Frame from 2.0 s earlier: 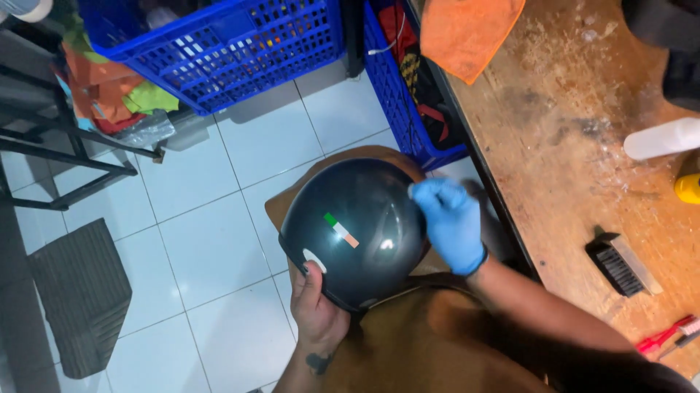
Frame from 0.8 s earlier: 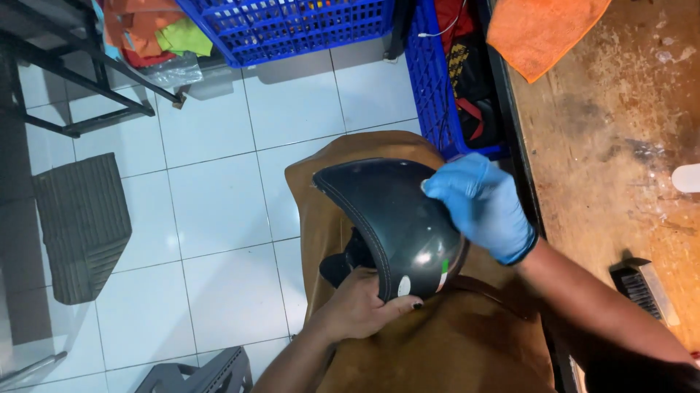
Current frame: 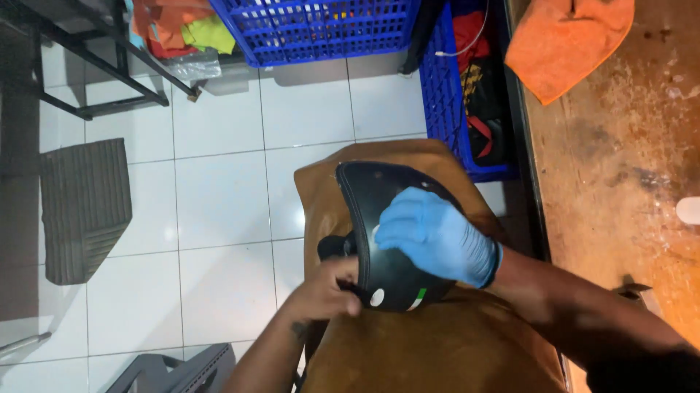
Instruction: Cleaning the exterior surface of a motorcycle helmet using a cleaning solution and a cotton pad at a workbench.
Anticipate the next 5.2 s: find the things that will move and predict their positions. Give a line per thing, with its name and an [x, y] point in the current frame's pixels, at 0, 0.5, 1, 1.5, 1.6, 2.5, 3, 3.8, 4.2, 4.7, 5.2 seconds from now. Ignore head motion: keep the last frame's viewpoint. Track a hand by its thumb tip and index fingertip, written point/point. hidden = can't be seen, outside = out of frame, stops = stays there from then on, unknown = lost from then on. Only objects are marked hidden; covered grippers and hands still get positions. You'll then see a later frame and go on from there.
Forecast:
dark open-face motorcycle helmet: [394, 235] [410, 226] [428, 236] [404, 228] [406, 225] [405, 230] [396, 231] [402, 237] [387, 239] [386, 232] [398, 235]
small white cotton pad: [377, 230] [395, 274] [410, 182] [436, 190] [415, 224] [412, 210] [469, 199] [453, 238] [458, 236] [463, 228] [428, 279]
left hand: [367, 318]/[370, 280] [412, 316]/[413, 270] [419, 300]/[412, 297] [403, 289]/[403, 282] [406, 291]/[400, 291] [406, 310]/[410, 293] [375, 278]/[382, 264] [406, 293]/[413, 260] [389, 311]/[391, 286] [388, 314]/[390, 289] [391, 304]/[406, 253]
right hand: [383, 237]/[377, 245] [403, 263]/[407, 276] [418, 179]/[409, 193] [438, 193]/[426, 198] [433, 215]/[418, 221] [435, 206]/[419, 212] [462, 211]/[452, 215] [457, 237]/[448, 240] [462, 237]/[449, 243] [456, 246]/[436, 258] [451, 275]/[433, 277]

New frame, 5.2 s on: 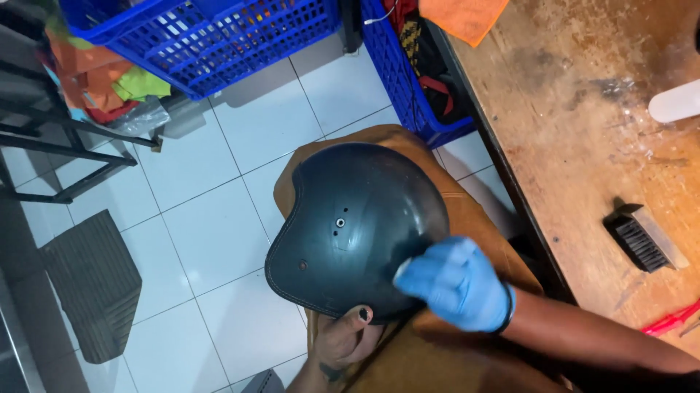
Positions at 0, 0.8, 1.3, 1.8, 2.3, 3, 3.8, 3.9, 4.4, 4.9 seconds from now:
dark open-face motorcycle helmet: [361, 233] [361, 221] [384, 227] [388, 218] [400, 219] [412, 226] [368, 209] [372, 213] [377, 216] [377, 217]
small white cotton pad: [402, 270] [381, 240] [413, 148] [418, 136] [387, 223] [410, 160] [393, 205] [414, 180] [380, 217] [376, 222]
left hand: [369, 307]/[376, 247] [371, 316]/[372, 293] [378, 317]/[380, 278] [348, 281]/[350, 240] [347, 197]/[345, 233] [351, 260]/[344, 283] [309, 235]/[331, 265] [309, 235]/[331, 268] [323, 238]/[338, 277] [325, 241]/[339, 280]
right hand: [426, 258]/[406, 265] [395, 222]/[387, 233] [417, 145]/[414, 146] [425, 125]/[424, 127] [401, 204]/[389, 217] [421, 159]/[404, 174] [399, 210]/[390, 223] [416, 191]/[403, 203] [385, 218]/[376, 227] [380, 226]/[377, 232]

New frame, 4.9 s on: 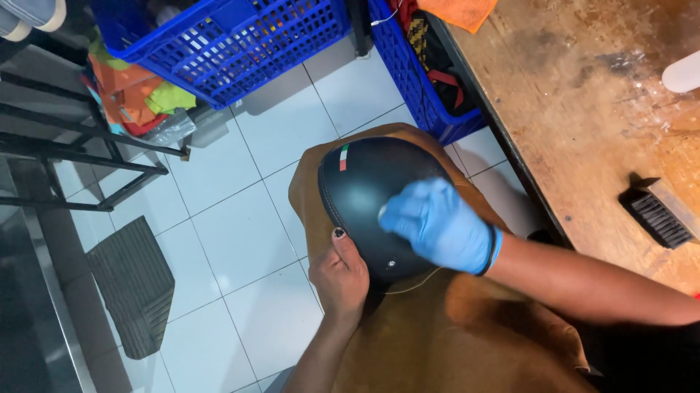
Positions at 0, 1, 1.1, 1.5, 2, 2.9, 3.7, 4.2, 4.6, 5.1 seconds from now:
dark open-face motorcycle helmet: [386, 210] [373, 211] [371, 214] [368, 217] [368, 212] [358, 208] [367, 221] [382, 235] [391, 234] [403, 233]
small white cotton pad: [384, 213] [417, 176] [401, 228] [414, 206] [393, 236] [425, 190] [402, 224] [404, 223] [377, 212] [354, 253]
left hand: [337, 234]/[353, 273] [311, 245]/[341, 240] [309, 243]/[338, 235] [309, 246]/[335, 235] [307, 254]/[329, 242] [293, 213]/[292, 199] [300, 223]/[315, 226] [325, 253]/[331, 253] [343, 264]/[342, 259] [354, 262]/[351, 255]
right hand: [388, 216]/[386, 222] [418, 188]/[412, 194] [413, 216]/[407, 223] [420, 209]/[408, 215] [402, 226]/[398, 234] [421, 197]/[420, 194] [403, 231]/[396, 238] [412, 205]/[405, 227] [383, 209]/[381, 225] [366, 239]/[353, 252]

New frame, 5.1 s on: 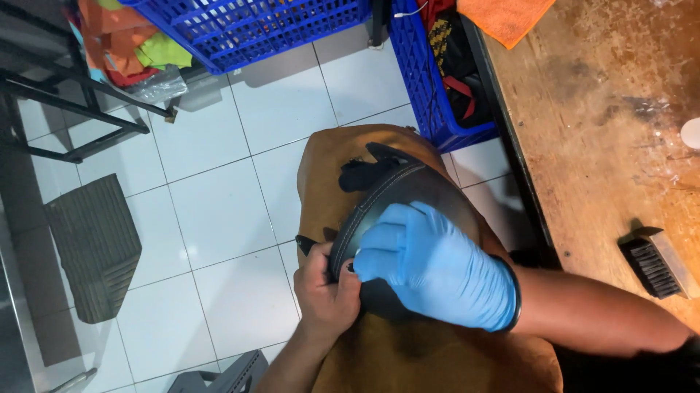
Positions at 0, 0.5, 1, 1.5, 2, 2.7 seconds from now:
dark open-face motorcycle helmet: [405, 240] [395, 251] [379, 216] [387, 210] [392, 216] [384, 210]
small white cotton pad: [357, 258] [418, 182] [387, 209] [448, 184] [436, 190] [415, 213]
left hand: [350, 264]/[345, 254] [321, 268]/[323, 272] [295, 209]/[315, 231] [301, 191]/[323, 198] [304, 189]/[328, 197] [299, 190]/[321, 196]
right hand: [372, 245]/[356, 256] [421, 173]/[419, 183] [395, 198]/[390, 211] [442, 196]/[436, 211] [431, 196]/[418, 202] [423, 208]/[413, 216]

